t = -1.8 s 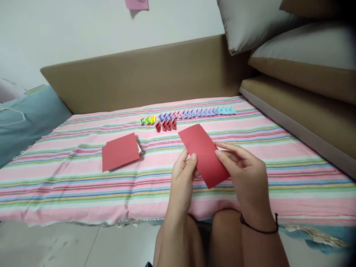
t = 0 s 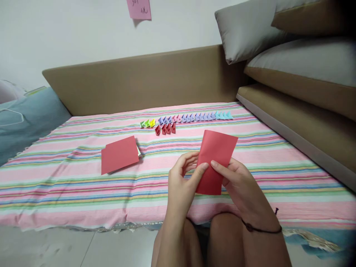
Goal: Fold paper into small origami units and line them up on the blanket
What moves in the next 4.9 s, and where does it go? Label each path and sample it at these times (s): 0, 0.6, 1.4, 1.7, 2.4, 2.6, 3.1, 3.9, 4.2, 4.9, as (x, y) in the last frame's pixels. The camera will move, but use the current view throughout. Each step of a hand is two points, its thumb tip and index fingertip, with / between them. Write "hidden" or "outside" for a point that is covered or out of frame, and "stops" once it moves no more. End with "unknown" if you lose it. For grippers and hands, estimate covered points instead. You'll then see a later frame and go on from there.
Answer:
red origami paper sheet: (215, 161) (203, 169) (202, 170) (200, 169) (198, 168) (215, 155) (202, 155) (200, 161) (208, 161) (207, 162)
left hand: (206, 163)/(202, 154) (197, 165)/(201, 164) (197, 167)/(202, 167) (185, 164)/(189, 166) (180, 164)/(186, 163) (154, 159)/(158, 157) (198, 161)/(199, 159) (201, 163)/(202, 168) (191, 162)/(193, 169) (180, 161)/(181, 166)
right hand: (212, 160)/(204, 157) (203, 164)/(201, 166) (205, 164)/(203, 167) (213, 162)/(211, 165) (214, 162)/(211, 166) (238, 154)/(235, 153) (218, 157)/(220, 150) (200, 172)/(198, 154) (217, 159)/(212, 156) (221, 163)/(246, 179)

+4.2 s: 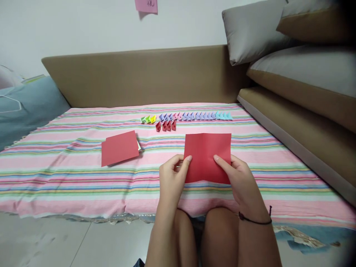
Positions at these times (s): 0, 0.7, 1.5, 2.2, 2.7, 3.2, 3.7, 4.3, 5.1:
red origami paper sheet: (207, 158) (206, 158) (201, 146) (191, 155) (190, 158) (190, 158) (193, 160) (192, 161) (202, 160)
left hand: (191, 157)/(192, 164) (180, 156)/(181, 161) (182, 155)/(171, 143) (197, 158)/(186, 148) (197, 157)/(187, 152) (197, 157)/(187, 153) (200, 161)/(190, 156) (200, 162)/(191, 157) (196, 160)/(188, 156)
right hand: (216, 156)/(211, 153) (219, 160)/(241, 176) (217, 160)/(218, 157) (205, 160)/(204, 159) (204, 159)/(202, 163) (204, 159)/(202, 163) (204, 161)/(204, 161) (204, 164)/(204, 162) (211, 156)/(210, 159)

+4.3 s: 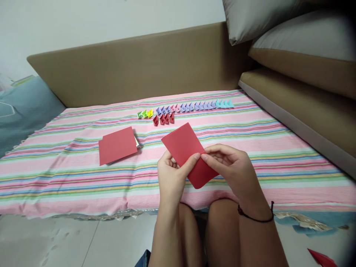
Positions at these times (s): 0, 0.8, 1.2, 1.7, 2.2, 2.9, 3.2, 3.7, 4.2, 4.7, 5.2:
red origami paper sheet: (190, 154) (201, 152) (202, 151) (199, 155) (198, 158) (198, 161) (198, 153) (200, 150) (201, 147) (208, 143) (211, 143)
left hand: (199, 155)/(189, 151) (195, 153)/(186, 150) (191, 152)/(183, 146) (188, 150)/(173, 139) (180, 149)/(163, 137) (169, 147)/(156, 141) (177, 147)/(170, 138) (192, 152)/(193, 158) (197, 158)/(194, 160) (202, 162)/(195, 158) (200, 166)/(195, 157)
right hand: (204, 157)/(203, 154) (211, 148)/(210, 151) (213, 146)/(211, 150) (208, 149)/(207, 153) (208, 152)/(207, 157) (207, 154)/(206, 160) (209, 149)/(207, 152) (212, 145)/(209, 148) (214, 144)/(211, 146) (221, 141)/(218, 143) (224, 141)/(222, 143)

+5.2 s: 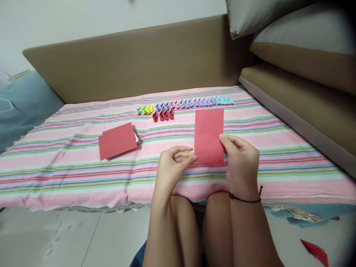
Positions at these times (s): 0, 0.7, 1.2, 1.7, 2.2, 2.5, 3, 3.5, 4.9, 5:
red origami paper sheet: (209, 137) (202, 139) (199, 151) (197, 156) (195, 153) (196, 153) (202, 145) (196, 152) (201, 144) (199, 147)
left hand: (198, 160)/(194, 152) (195, 150)/(192, 147) (185, 149)/(189, 147) (188, 150)/(192, 153) (185, 149)/(190, 152) (188, 150)/(194, 152) (169, 145)/(171, 141) (188, 150)/(192, 152) (182, 143)/(187, 138) (182, 143)/(187, 140)
right hand: (222, 136)/(219, 137) (213, 138)/(212, 140) (199, 147)/(197, 135) (204, 150)/(203, 154) (203, 149)/(201, 149) (200, 148)/(197, 153) (214, 144)/(212, 147) (201, 149)/(198, 152) (217, 138)/(216, 144) (217, 138)/(212, 136)

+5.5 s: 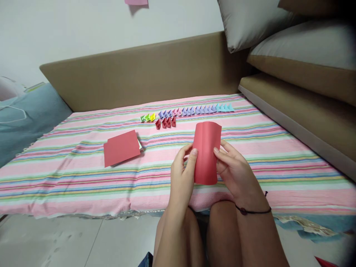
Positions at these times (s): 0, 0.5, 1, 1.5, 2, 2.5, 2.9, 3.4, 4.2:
red origami paper sheet: (206, 154) (200, 151) (205, 160) (204, 164) (202, 162) (201, 162) (201, 162) (201, 159) (189, 153)
left hand: (196, 150)/(196, 145) (198, 159)/(200, 152) (198, 160)/(198, 157) (197, 160)/(199, 159) (193, 159)/(197, 161) (192, 158)/(198, 161) (189, 158)/(193, 159) (191, 157)/(193, 150) (179, 149)/(178, 149)
right hand: (214, 146)/(209, 135) (207, 155)/(206, 136) (205, 158)/(204, 155) (206, 157)/(204, 162) (208, 158)/(206, 162) (206, 157)/(205, 158) (208, 156)/(207, 160) (210, 155)/(206, 158) (202, 156)/(200, 157)

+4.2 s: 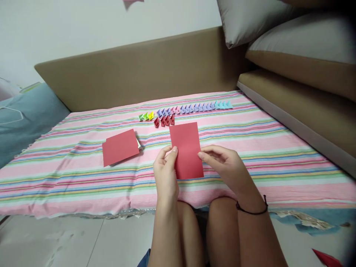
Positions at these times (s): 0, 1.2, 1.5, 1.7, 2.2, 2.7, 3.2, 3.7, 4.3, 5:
red origami paper sheet: (187, 151) (196, 151) (199, 152) (205, 160) (204, 147) (195, 140) (185, 137) (211, 149) (206, 152) (206, 157)
left hand: (178, 147)/(177, 147) (191, 150)/(193, 145) (181, 151)/(185, 150) (183, 153)/(189, 151) (184, 148)/(186, 149) (185, 148)/(191, 146) (187, 147)/(188, 139) (197, 152)/(193, 143) (190, 149)/(188, 149) (190, 148)/(193, 150)
right hand: (201, 154)/(198, 155) (209, 147)/(210, 151) (218, 144)/(216, 142) (216, 145)/(215, 138) (219, 143)/(227, 138) (205, 148)/(204, 127) (193, 156)/(184, 139) (210, 147)/(211, 137) (202, 150)/(209, 137) (203, 148)/(210, 139)

